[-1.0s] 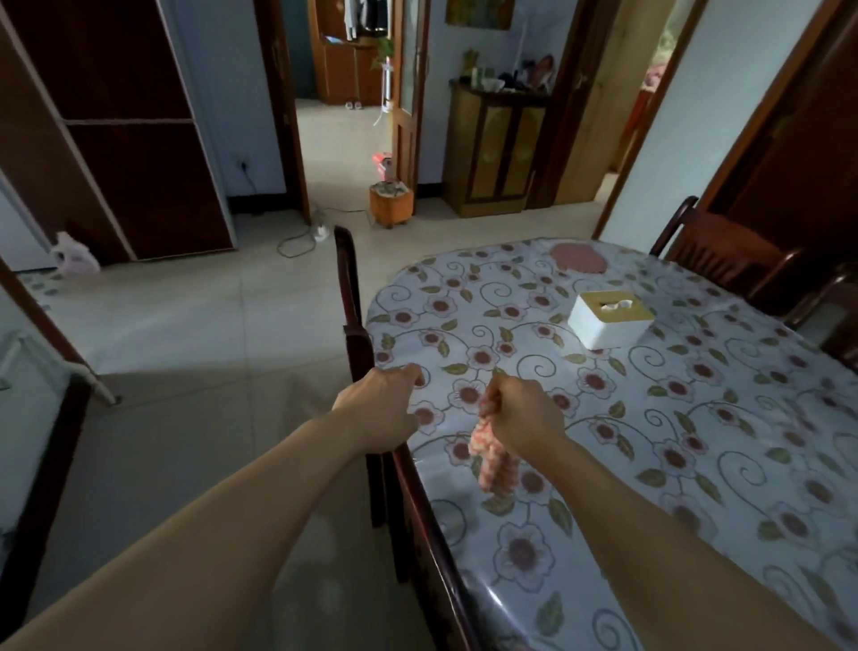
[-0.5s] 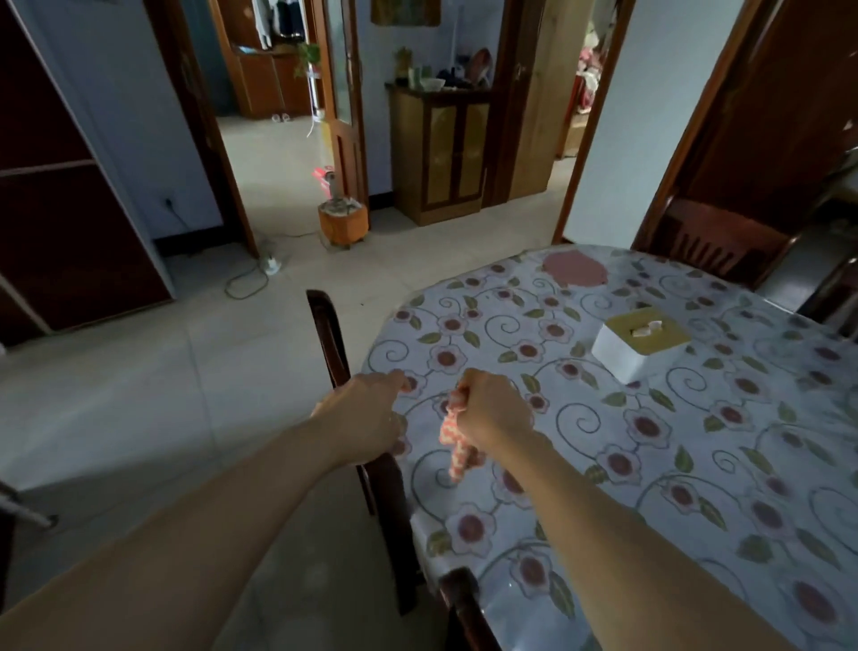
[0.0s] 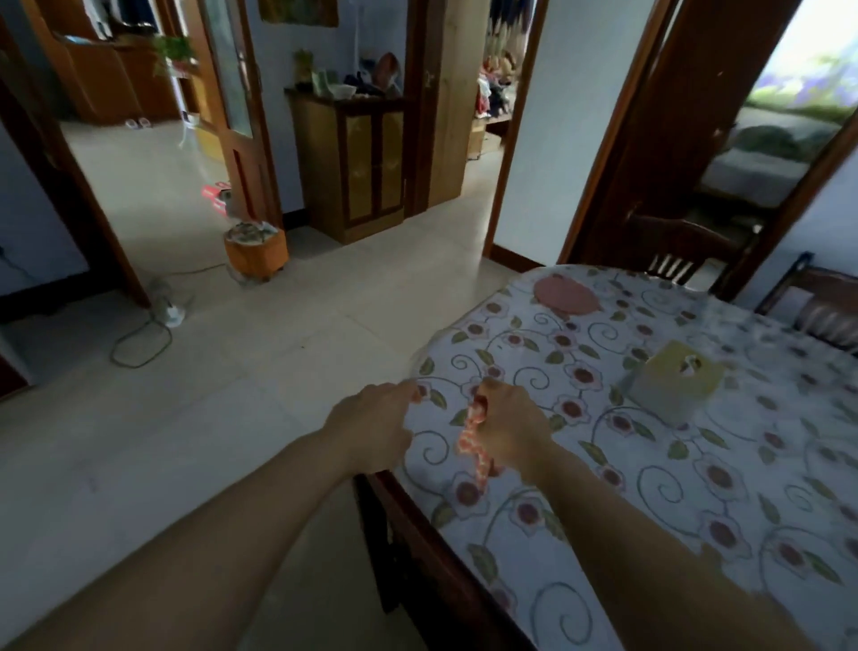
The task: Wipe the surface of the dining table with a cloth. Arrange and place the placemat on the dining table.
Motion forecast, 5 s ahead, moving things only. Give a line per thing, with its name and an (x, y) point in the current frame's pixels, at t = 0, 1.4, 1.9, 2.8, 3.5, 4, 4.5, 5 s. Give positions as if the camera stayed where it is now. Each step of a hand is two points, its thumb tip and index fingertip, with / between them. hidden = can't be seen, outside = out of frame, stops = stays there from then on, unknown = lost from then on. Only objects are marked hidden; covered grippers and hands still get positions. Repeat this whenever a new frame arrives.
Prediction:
pink chenille cloth: (476, 440) (495, 296) (493, 340) stops
round pink lace placemat: (566, 295) (566, 295) (566, 295) (562, 294) (591, 250) (609, 215) (615, 211) (648, 271)
left hand: (415, 422)/(420, 388) (453, 221)/(467, 225) (522, 255)/(539, 258) (565, 281)/(574, 282) (590, 247)/(603, 261) (605, 213)/(611, 217) (615, 206)/(625, 215) (635, 231)/(641, 236)
right hand: (482, 412)/(481, 403) (489, 260)/(499, 256) (527, 284)/(554, 290) (566, 296)/(575, 318) (599, 244)/(611, 242) (622, 217)/(652, 218) (629, 221)/(639, 216) (650, 278)/(669, 280)

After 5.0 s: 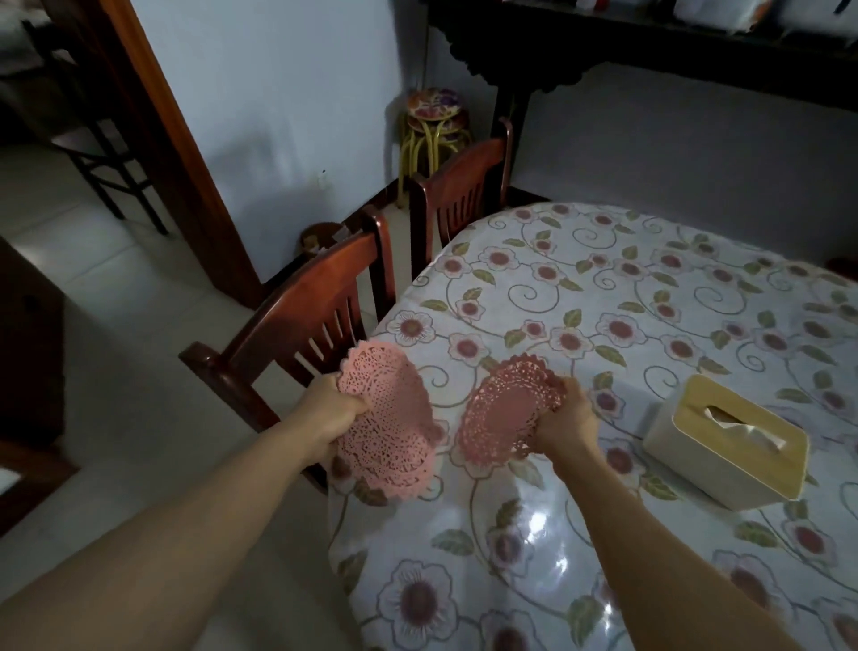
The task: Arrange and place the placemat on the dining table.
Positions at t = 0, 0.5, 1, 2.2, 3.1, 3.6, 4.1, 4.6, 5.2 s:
round pink lace placemat: (509, 409) (497, 432) stops
round pink lace placemat: (389, 416) (424, 393) (438, 337) (560, 268) stops
round pink lace placemat: hidden hidden hidden (473, 272) (545, 344) (745, 511) outside outside outside
round pink lace placemat: hidden hidden hidden hidden hidden (664, 460) outside outside outside
left hand: (370, 397)/(373, 384) (412, 378)/(407, 361) (413, 320)/(413, 310) (480, 231)/(480, 225) (526, 310)/(498, 299) (668, 447)/(612, 409) outside outside outside
right hand: (551, 418)/(547, 385) (514, 399)/(542, 387) (457, 320)/(496, 314) (591, 271)/(598, 252) (576, 335)/(609, 321) outside outside outside outside

